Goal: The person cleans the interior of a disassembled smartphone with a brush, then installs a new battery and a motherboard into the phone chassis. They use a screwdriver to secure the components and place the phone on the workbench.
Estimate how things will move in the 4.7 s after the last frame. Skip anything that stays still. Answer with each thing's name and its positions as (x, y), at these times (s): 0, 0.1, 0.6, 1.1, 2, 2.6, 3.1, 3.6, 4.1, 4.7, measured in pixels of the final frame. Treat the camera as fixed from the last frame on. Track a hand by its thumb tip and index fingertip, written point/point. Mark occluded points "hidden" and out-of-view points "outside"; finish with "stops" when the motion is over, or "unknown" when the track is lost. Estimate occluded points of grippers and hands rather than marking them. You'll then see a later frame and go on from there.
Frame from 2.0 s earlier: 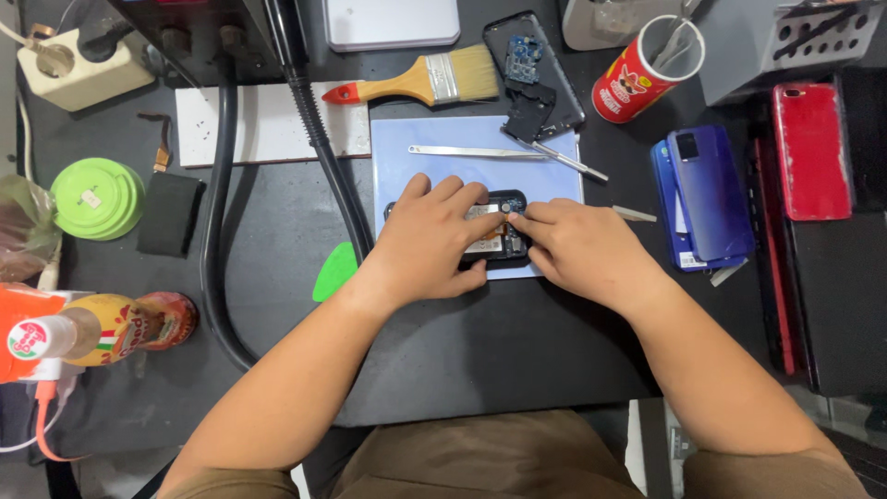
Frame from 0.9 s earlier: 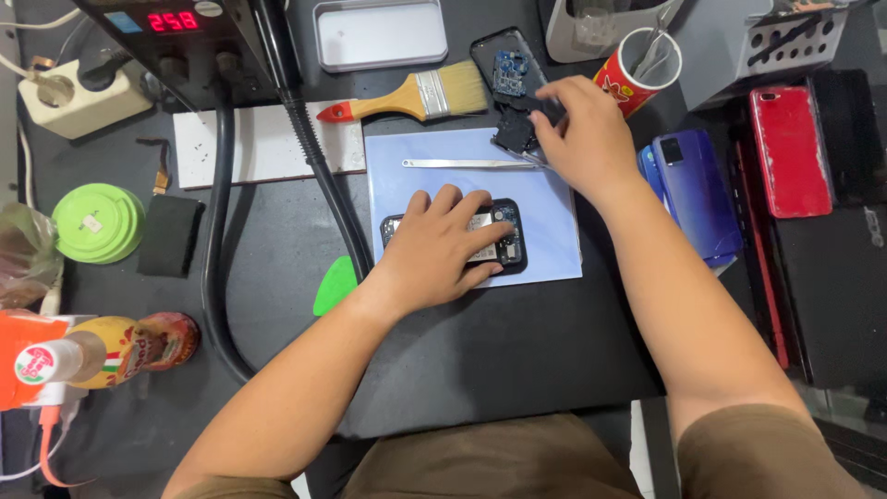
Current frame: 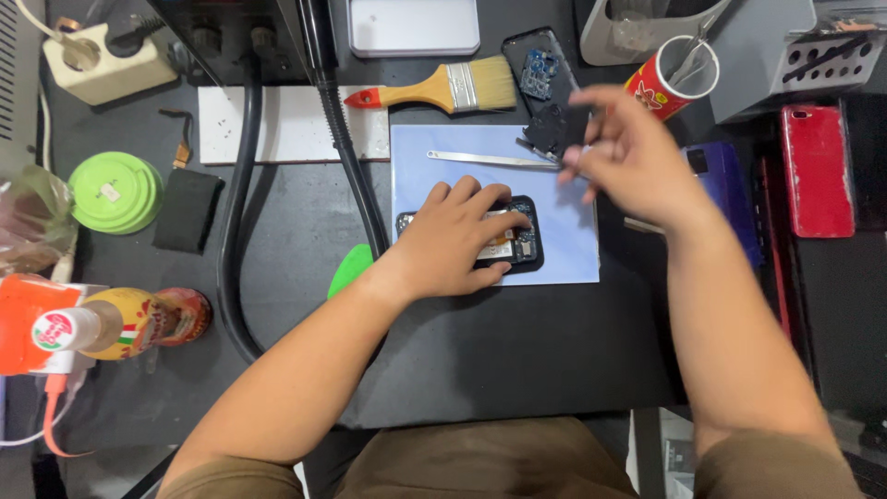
small black plastic cover piece: (574, 130) (556, 182) (534, 229) (532, 237) (526, 237) (531, 238) (574, 227) (529, 241) stops
left hand: (500, 272)/(521, 226) (500, 272)/(522, 226) (499, 276)/(521, 228) (501, 276)/(518, 231) (499, 277)/(513, 218) (500, 276)/(509, 210) (502, 276)/(527, 231) (498, 280)/(515, 234) (499, 277)/(513, 224) (499, 279)/(517, 245)
right hand: (574, 162)/(578, 104) (557, 203)/(553, 157) (549, 239)/(570, 224) (542, 245)/(533, 211) (532, 245)/(524, 213) (540, 247)/(542, 216) (583, 221)/(583, 202) (540, 248)/(529, 218) (537, 241)/(530, 211) (532, 248)/(528, 219)

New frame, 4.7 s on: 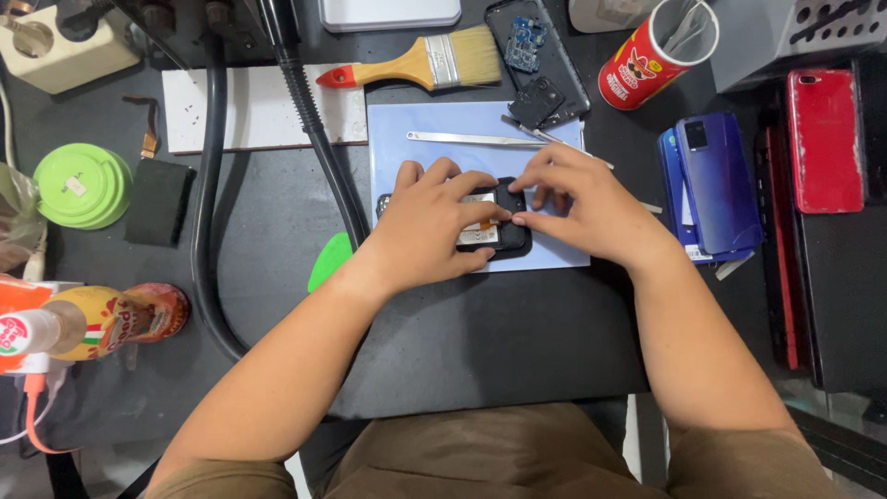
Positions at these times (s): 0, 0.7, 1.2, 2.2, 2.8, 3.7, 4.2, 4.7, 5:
opened black smartphone chassis: (457, 218) (457, 220) (457, 220) (458, 223) (459, 223) (458, 224) (455, 229) (462, 231) (468, 241)
left hand: (483, 257)/(501, 221) (485, 255)/(500, 220) (486, 256)/(494, 214) (484, 261)/(501, 220) (487, 261)/(504, 228) (486, 268)/(502, 224) (486, 275)/(488, 192) (478, 281)/(491, 201) (422, 184)/(412, 173)
right hand: (518, 223)/(513, 193) (524, 212)/(512, 190) (516, 242)/(515, 198) (519, 247)/(515, 190) (532, 248)/(515, 194) (518, 200)/(520, 200) (556, 162)/(567, 149) (546, 162)/(558, 148) (541, 162)/(559, 151)

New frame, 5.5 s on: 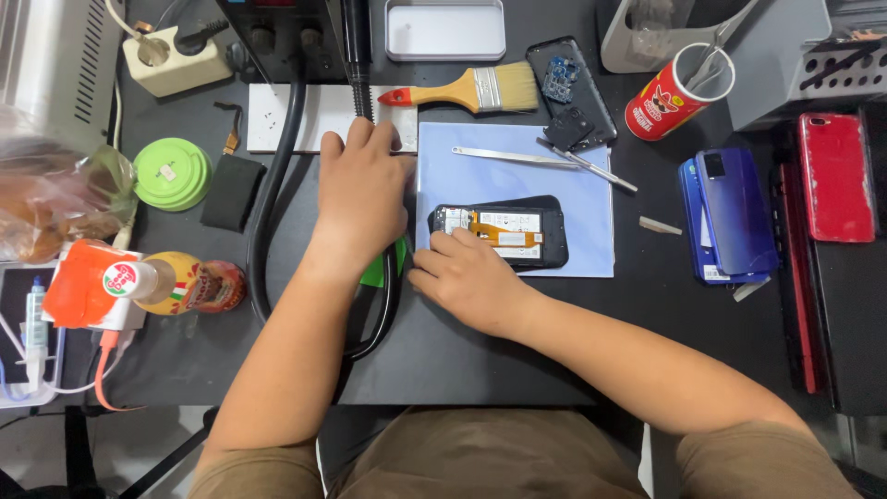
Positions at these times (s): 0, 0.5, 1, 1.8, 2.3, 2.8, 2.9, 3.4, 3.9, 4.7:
opened black smartphone chassis: (498, 236) (498, 236) (498, 236) (498, 236) (491, 211) stops
red-capped precision screwdriver: (462, 222) (510, 187) (572, 155) (597, 124) (596, 130) (583, 130) (580, 132) (574, 135) (583, 136) (568, 144)
left hand: (387, 192)/(403, 178) (460, 185)/(450, 123) (521, 176)/(521, 162) (524, 252)/(520, 176) (521, 233)/(519, 171) (532, 165)/(521, 147) (528, 161)/(521, 150) (514, 159)/(509, 158) (517, 161)/(511, 159) (518, 165)/(511, 162)
right hand: (424, 289)/(416, 276) (531, 235)/(537, 222) (588, 143)/(602, 113) (592, 130)/(643, 94) (587, 136)/(650, 94) (577, 136)/(636, 92) (571, 140)/(629, 95) (567, 145)/(624, 101) (576, 144)/(638, 103) (559, 156)/(617, 121)

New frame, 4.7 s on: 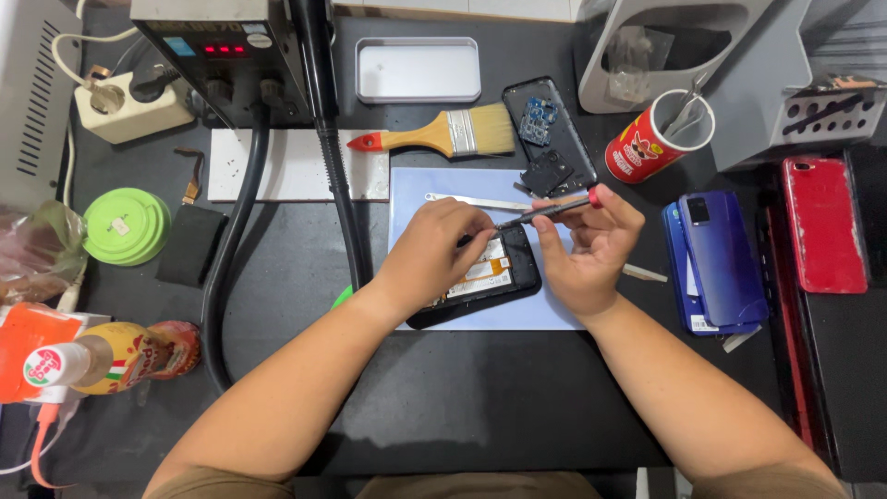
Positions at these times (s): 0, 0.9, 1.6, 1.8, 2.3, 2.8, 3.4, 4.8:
opened black smartphone chassis: (470, 276) (472, 280) (473, 284) (474, 284) (479, 292) (477, 289) stops
red-capped precision screwdriver: (546, 211) (570, 218) (550, 203) (560, 201) (588, 201) (594, 201) (593, 200) (567, 237)
left hand: (492, 235)/(484, 232) (500, 252)/(499, 237) (496, 252)/(491, 231) (494, 251)/(491, 239) (518, 250)/(512, 245) (524, 285)/(523, 279) (521, 287)/(524, 281) (518, 282)/(501, 266)
right hand: (537, 223)/(597, 193) (564, 219)/(617, 193) (543, 208)/(588, 170) (549, 205)/(600, 170) (575, 201)/(639, 167) (585, 197)/(651, 165) (582, 196)/(646, 164) (560, 242)/(600, 207)

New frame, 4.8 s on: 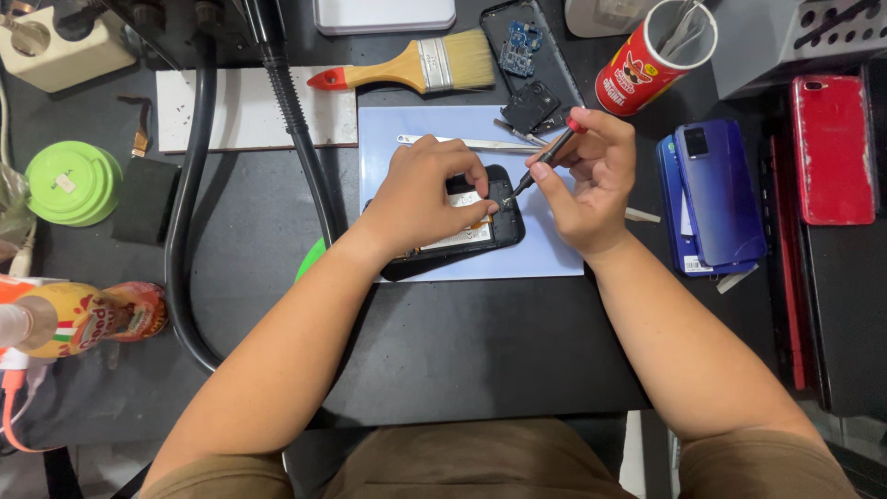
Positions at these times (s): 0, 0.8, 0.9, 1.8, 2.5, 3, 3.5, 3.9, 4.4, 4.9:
red-capped precision screwdriver: (543, 159) (555, 148) (555, 148) (546, 159) (551, 150) (557, 148) (559, 148) (560, 145) (549, 153) (549, 153)
left hand: (492, 214)/(474, 196) (485, 220)/(491, 213) (488, 220)/(492, 213) (483, 220)/(485, 213) (493, 213)/(487, 209) (492, 208)/(494, 202) (484, 216)/(490, 207) (474, 221)/(487, 212) (473, 224)/(490, 213) (479, 219)/(488, 213)
right hand: (537, 167)/(577, 121) (552, 153)/(598, 105) (552, 153)/(598, 107) (539, 164)/(582, 115) (550, 154)/(597, 108) (555, 150)/(604, 104) (557, 149)/(607, 101) (561, 146)/(611, 99) (545, 157)/(590, 112) (544, 158)/(589, 113)

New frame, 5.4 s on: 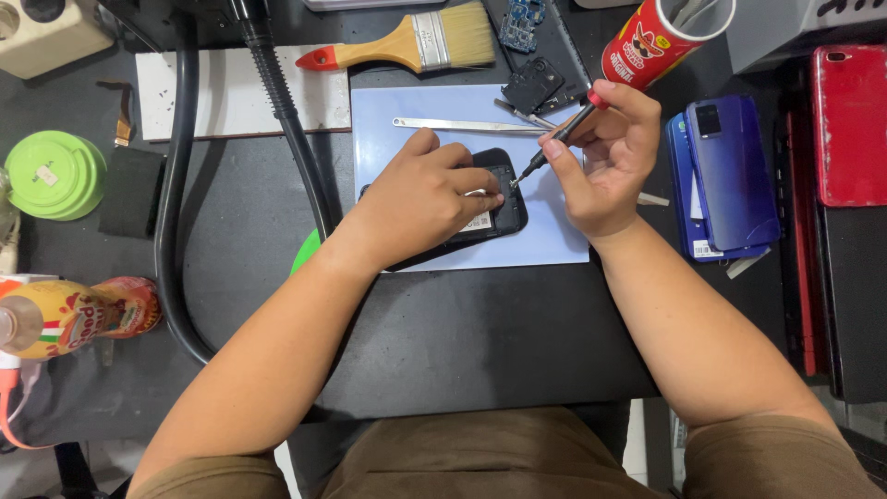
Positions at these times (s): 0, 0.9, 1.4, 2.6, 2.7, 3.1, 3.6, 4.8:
red-capped precision screwdriver: (556, 140) (547, 147) (545, 145) (543, 147) (542, 148) (542, 148) (532, 160) (519, 161)
left hand: (485, 211)/(488, 204) (470, 214)/(495, 204) (463, 215)/(495, 204) (465, 218)/(491, 207) (465, 219)/(491, 206) (466, 219)/(492, 206) (466, 216)/(492, 206) (476, 246)/(477, 186)
right hand: (552, 143)/(601, 95) (537, 156)/(583, 104) (536, 150)/(579, 104) (534, 153)/(576, 102) (533, 157)/(574, 108) (533, 156)/(575, 106) (521, 171)/(552, 131) (522, 176)/(535, 136)

